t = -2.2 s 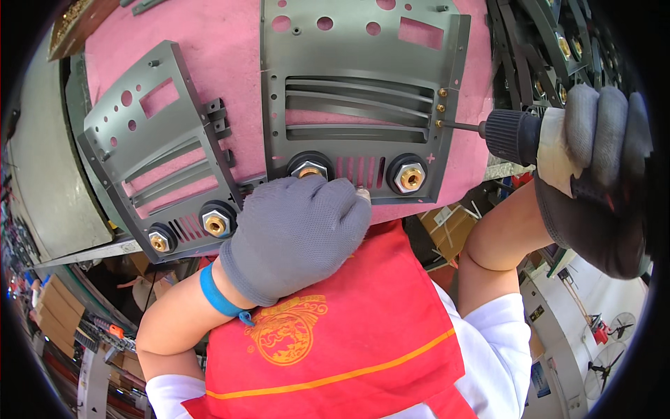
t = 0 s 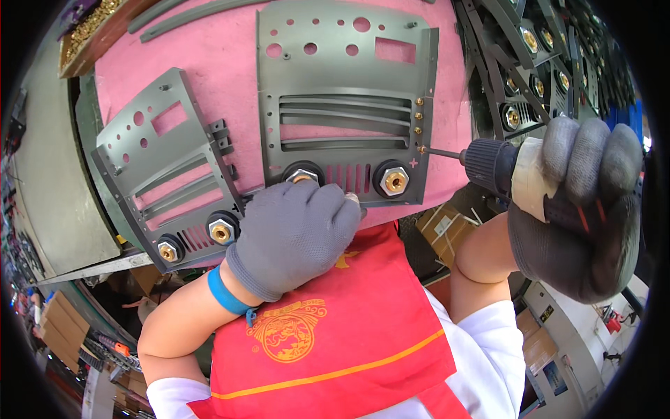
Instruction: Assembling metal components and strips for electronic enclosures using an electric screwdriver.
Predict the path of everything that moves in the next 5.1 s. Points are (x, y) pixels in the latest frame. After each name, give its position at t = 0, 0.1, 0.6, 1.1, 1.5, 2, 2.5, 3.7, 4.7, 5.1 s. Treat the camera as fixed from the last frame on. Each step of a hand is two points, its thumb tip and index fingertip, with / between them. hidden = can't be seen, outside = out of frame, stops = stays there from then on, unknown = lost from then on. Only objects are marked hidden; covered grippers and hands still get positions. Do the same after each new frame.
orange and black electric screwdriver: (508, 171) (515, 172) (509, 152) (491, 162) (495, 193) (541, 142) (361, 160) (338, 49) (234, 76) (167, 119)
gray vented metal panel: (345, 109) (348, 110) (353, 117) (349, 121) (350, 126) (356, 14) stops
gray vented metal panel: (167, 170) (167, 170) (167, 170) (167, 170) (167, 170) (167, 170) (167, 170) (210, 157) (201, 154) (203, 157)
small brass screw: hidden hidden hidden hidden hidden hidden (217, 151) (224, 117) (246, 121) (238, 129)
left hand: (338, 221)/(343, 203) (341, 222)/(346, 206) (353, 226)/(355, 210) (348, 235)/(353, 215) (336, 236)/(342, 222) (373, 137)/(358, 102) (129, 164)/(186, 171) (232, 271)/(227, 251) (218, 269)/(213, 247) (222, 270)/(217, 248)
right hand: (614, 239)/(612, 226) (616, 235)/(614, 218) (618, 201)/(605, 165) (581, 266)/(584, 233) (559, 312)/(566, 275) (614, 272)/(621, 236) unknown

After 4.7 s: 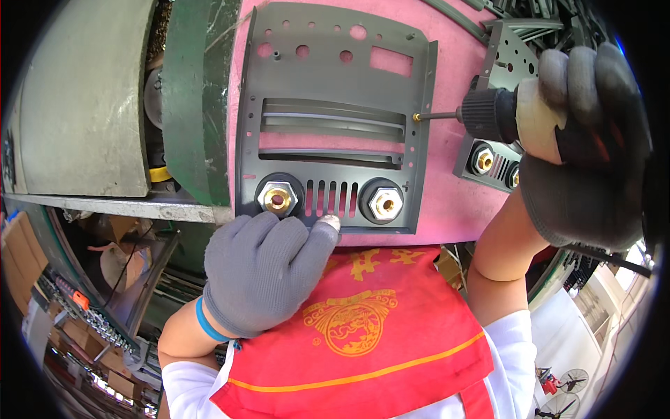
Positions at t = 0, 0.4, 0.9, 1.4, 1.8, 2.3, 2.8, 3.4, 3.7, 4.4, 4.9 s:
orange and black electric screwdriver: (508, 115) (501, 120) (546, 143) (535, 118) (542, 157) (579, 164) (575, 225) (562, 201) (550, 174) (545, 173) (524, 154)
gray vented metal panel: (335, 117) (338, 122) (358, 122) (353, 120) (357, 121) (358, 83) (358, 83) (355, 101) (353, 116) (345, 123) (346, 126)
small brass screw: (417, 117) (418, 122) (435, 134) (429, 131) (436, 133) (428, 129) stops
small brass screw: hidden hidden hidden hidden hidden hidden (389, 124) (415, 140) (432, 134) (431, 140) (426, 148)
left hand: (306, 245)/(322, 220) (311, 247)/(328, 223) outside/(268, 13) (276, 122)/(270, 149) (267, 119)/(253, 103) (348, 86)/(385, 94) (394, 100)/(433, 152) (325, 230)/(329, 196) (340, 242)/(348, 226) (326, 250)/(342, 224) (321, 249)/(334, 228)
right hand: (646, 186)/(628, 156) (634, 179)/(607, 133) (600, 243)/(633, 144) unknown

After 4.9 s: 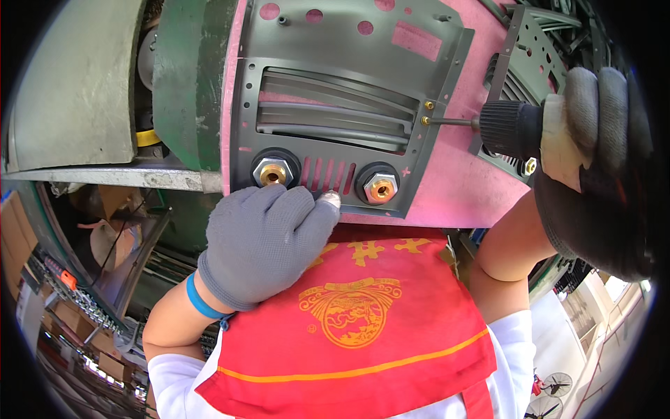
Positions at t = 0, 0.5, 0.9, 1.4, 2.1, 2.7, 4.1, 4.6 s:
orange and black electric screwdriver: (529, 131) (523, 155) (585, 223) (582, 187) (519, 166) (517, 159) (587, 233) (572, 230)
gray vented metal panel: (341, 92) (338, 92) (345, 61) (345, 61) (342, 88) (333, 93) (329, 76) (329, 76)
left hand: (309, 222)/(324, 198) (337, 220)/(343, 201) (363, 80)/(397, 90) (374, 71)/(416, 101) (303, 216)/(310, 182) (294, 214)/(306, 193) (381, 64)/(402, 112) (364, 62)/(412, 118)
right hand: (627, 243)/(630, 225) (597, 271)/(618, 238) unknown

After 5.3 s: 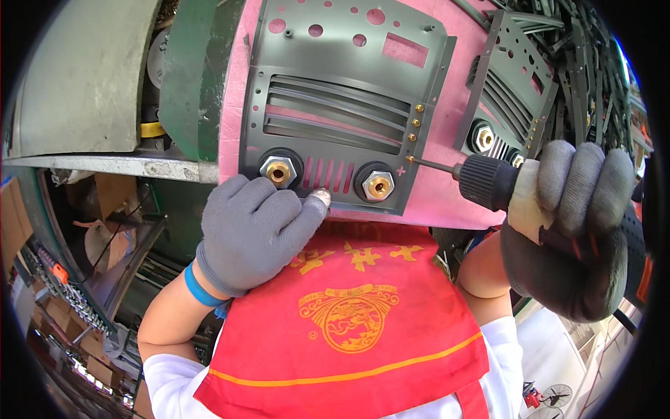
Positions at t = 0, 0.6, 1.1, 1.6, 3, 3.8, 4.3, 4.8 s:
orange and black electric screwdriver: (502, 186) (473, 195) (556, 205) (566, 177) (526, 105) (409, 54) (306, 39) (535, 79)
gray vented metal panel: (343, 101) (352, 112) (366, 101) (366, 101) (416, 72) (413, 68) stops
left hand: (298, 213)/(316, 198) (302, 222)/(314, 213) (328, 143)/(359, 112) (375, 43)/(411, 74) (337, 109)/(332, 53) (345, 97)/(342, 73) (291, 90)/(305, 70) (293, 29)/(349, 64)
right hand: (600, 278)/(590, 234) (545, 325)/(623, 227) (596, 341)/(606, 296) unknown

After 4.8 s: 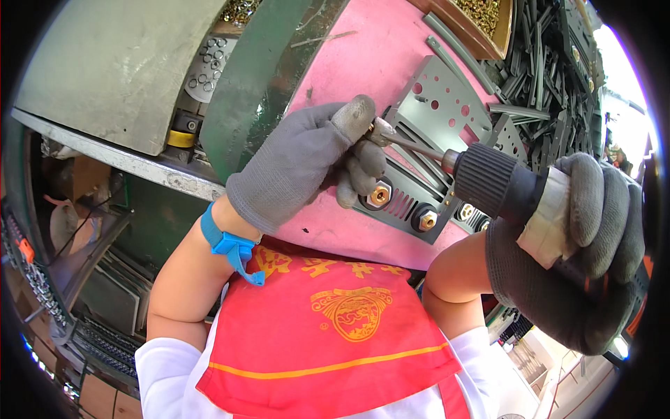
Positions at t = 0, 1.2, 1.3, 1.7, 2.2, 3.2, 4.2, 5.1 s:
orange and black electric screwdriver: (518, 194) (499, 167) (488, 160) (455, 149) (457, 162) (599, 263) (544, 204) (506, 165)
gray vented metal panel: (427, 145) (430, 153) (429, 153) (422, 154) (422, 141) (445, 146) (445, 146) (422, 152)
left hand: (370, 107)/(391, 140) (371, 162)/(381, 120) (374, 160)/(380, 125) (374, 158)/(374, 128) (381, 157)/(378, 130) outside (392, 99)/(429, 136) (375, 162)/(381, 105)
right hand: (613, 302)/(615, 273) (601, 252)/(595, 228) (598, 243)/(589, 217) (570, 168)/(552, 162) (547, 262)/(553, 220) (583, 246)/(579, 229) (617, 303)/(616, 273) (596, 227)/(593, 221)

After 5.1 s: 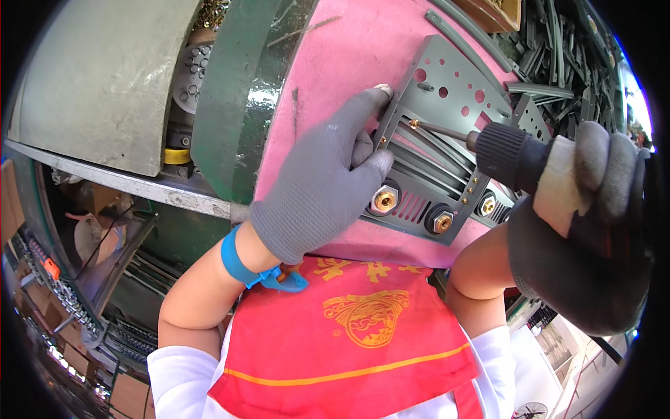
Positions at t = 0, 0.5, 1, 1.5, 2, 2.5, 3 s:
orange and black electric screwdriver: (529, 164) (512, 155) (474, 141) (439, 143) (553, 175) (557, 176) (551, 185)
left hand: (381, 161)/(384, 95) (381, 152)/(382, 106) (382, 147)/(382, 112) (337, 118)/(363, 101) (368, 89)/(404, 107) (377, 70)/(407, 128) (368, 58)/(421, 128)
right hand: (628, 256)/(625, 241) (628, 232)/(627, 223) (617, 204)/(617, 190) (577, 245)/(579, 189) unknown

